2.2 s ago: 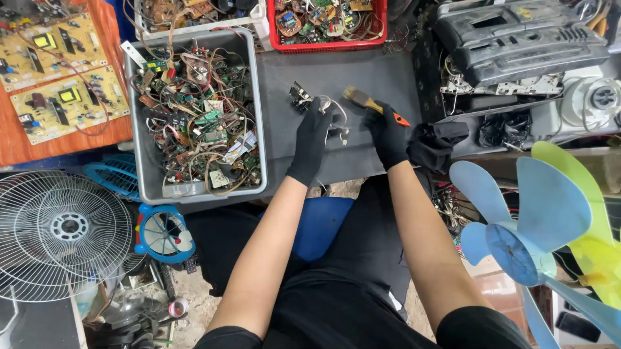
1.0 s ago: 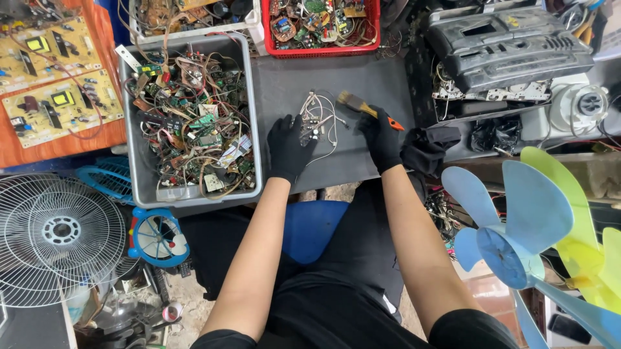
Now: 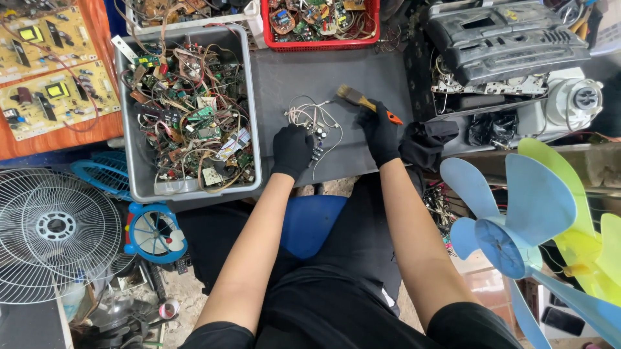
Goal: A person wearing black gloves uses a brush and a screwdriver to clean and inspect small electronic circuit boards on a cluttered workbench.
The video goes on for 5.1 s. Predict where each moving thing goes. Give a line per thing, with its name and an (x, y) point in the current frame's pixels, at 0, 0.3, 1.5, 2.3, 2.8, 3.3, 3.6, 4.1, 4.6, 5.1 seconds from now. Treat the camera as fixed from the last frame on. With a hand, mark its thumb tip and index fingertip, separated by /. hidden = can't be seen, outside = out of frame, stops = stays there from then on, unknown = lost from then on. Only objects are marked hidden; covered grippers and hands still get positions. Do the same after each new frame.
brush with orange handle: (369, 105) (368, 104) (327, 134) (324, 140) (325, 136) (317, 141) (316, 142) (333, 142) (357, 130) (352, 146)
left hand: (310, 137)/(304, 142) (298, 127)/(298, 130) (320, 163)/(302, 134) (319, 161)/(299, 135) (312, 153)/(296, 132) (308, 150)/(294, 132) (307, 149)/(294, 132) (306, 150)/(295, 133) (305, 149)/(294, 132) (307, 160)/(301, 135)
right hand: (376, 101)/(370, 101) (377, 101)/(370, 101) (316, 129)/(321, 128) (315, 136)/(320, 137) (315, 131)/(321, 134) (304, 137)/(310, 137) (302, 141)/(306, 140) (324, 140)/(325, 136) (354, 123)/(355, 124) (350, 136)/(348, 141)

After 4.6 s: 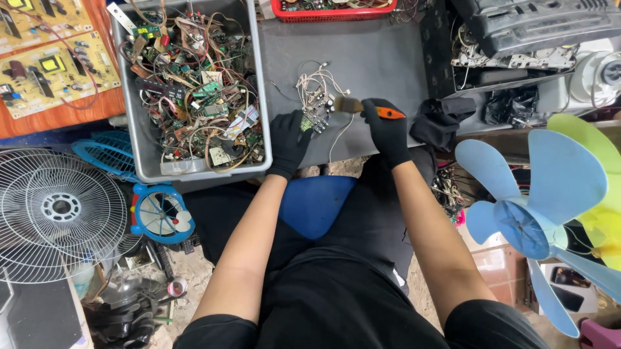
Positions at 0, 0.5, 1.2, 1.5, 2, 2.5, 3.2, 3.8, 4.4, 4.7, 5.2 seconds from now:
brush with orange handle: (369, 109) (363, 125) (359, 123) (362, 118) (372, 127) (357, 126) (355, 125) (350, 120) (353, 110) (352, 107) (345, 108)
right hand: (366, 101)/(366, 102) (361, 114)/(359, 120) (356, 115)/(358, 113) (360, 109)/(358, 111) (374, 110)/(363, 119) (352, 116)/(351, 124) (345, 116)/(346, 120) (343, 116)/(346, 111) (349, 104)/(352, 103) (348, 101)/(351, 101) (339, 104)/(346, 102)

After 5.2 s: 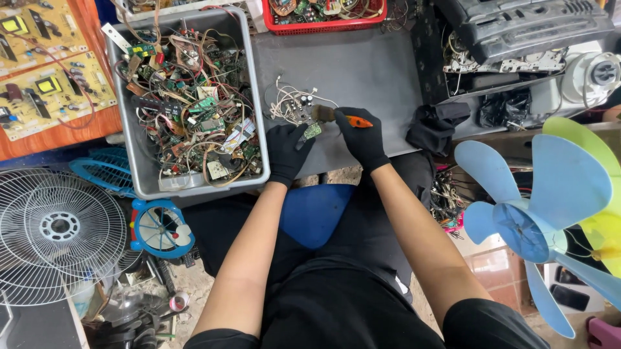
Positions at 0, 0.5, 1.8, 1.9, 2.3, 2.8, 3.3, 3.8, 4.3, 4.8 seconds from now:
brush with orange handle: (341, 117) (325, 122) (327, 111) (326, 108) (320, 111) (314, 111) (314, 113) (320, 109) (320, 111) (316, 118)
right hand: (335, 114)/(341, 111) (313, 120)/(316, 117) (321, 104)/(323, 104) (315, 103)/(319, 104) (307, 107)/(311, 106) (301, 109)/(304, 108) (302, 114)/(303, 111) (307, 108)/(309, 109) (307, 110)/(309, 106) (308, 119)/(307, 112)

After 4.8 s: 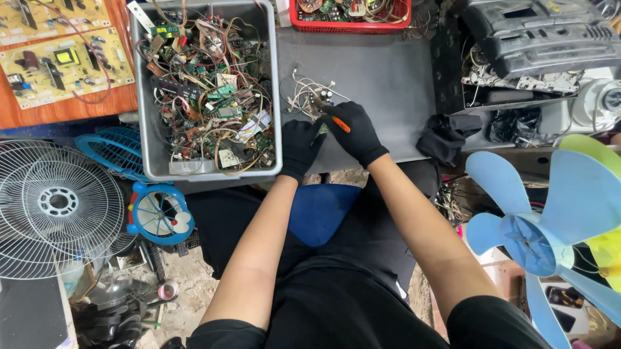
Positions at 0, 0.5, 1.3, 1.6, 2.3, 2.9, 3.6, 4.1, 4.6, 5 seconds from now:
brush with orange handle: (332, 116) (343, 98) (347, 102) (341, 113) (358, 90) (353, 101) (348, 106) (353, 99) (349, 99) (345, 98)
right hand: (324, 117)/(324, 110) (333, 95)/(332, 93) (339, 98)/(339, 98) (333, 110)/(335, 106) (351, 89)/(353, 80) (344, 99)/(346, 92) (340, 105)/(340, 97) (346, 97)/(344, 91) (341, 96)/(342, 87) (340, 95)/(338, 90)

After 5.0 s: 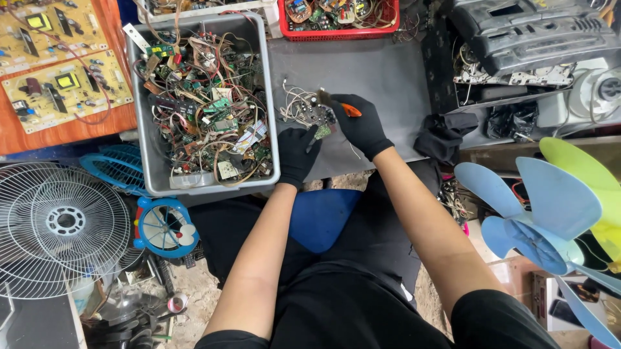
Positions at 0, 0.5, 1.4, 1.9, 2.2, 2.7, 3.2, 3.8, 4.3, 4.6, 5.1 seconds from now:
brush with orange handle: (339, 104) (338, 106) (335, 109) (343, 116) (337, 124) stops
left hand: (321, 140)/(317, 127) (320, 139)/(317, 127) (319, 139)/(310, 122) stops
right hand: (333, 102)/(331, 97) (330, 102)/(331, 99) (328, 104)/(328, 103) (336, 109)/(338, 112) (330, 117)/(333, 118) (329, 123)/(332, 120) (332, 117)/(333, 119) stops

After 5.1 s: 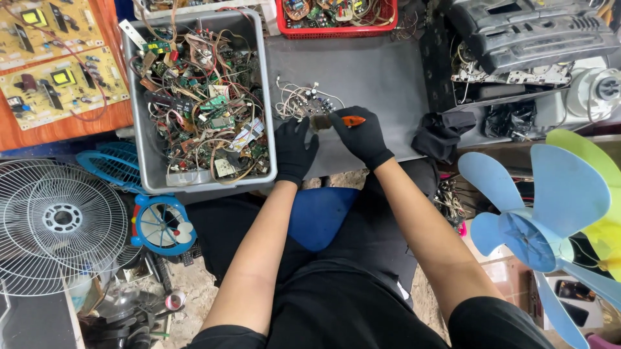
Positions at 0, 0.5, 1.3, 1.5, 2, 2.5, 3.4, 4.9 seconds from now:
brush with orange handle: (339, 121) (368, 120) (351, 141) (359, 133) (365, 123) (361, 123) (360, 135) (337, 114)
left hand: (315, 135)/(307, 118) (315, 135)/(306, 117) (312, 140)/(313, 120) (310, 140)/(313, 121) (324, 135)/(311, 119) (327, 129)/(313, 120) (311, 123)/(307, 115) (314, 142)/(311, 126)
right hand: (329, 115)/(333, 116) (367, 109)/(367, 114) (346, 129)/(343, 139) (358, 123)/(350, 131) (370, 115)/(363, 118) (357, 116)/(360, 113) (353, 123)/(351, 134) (331, 110)/(332, 106)

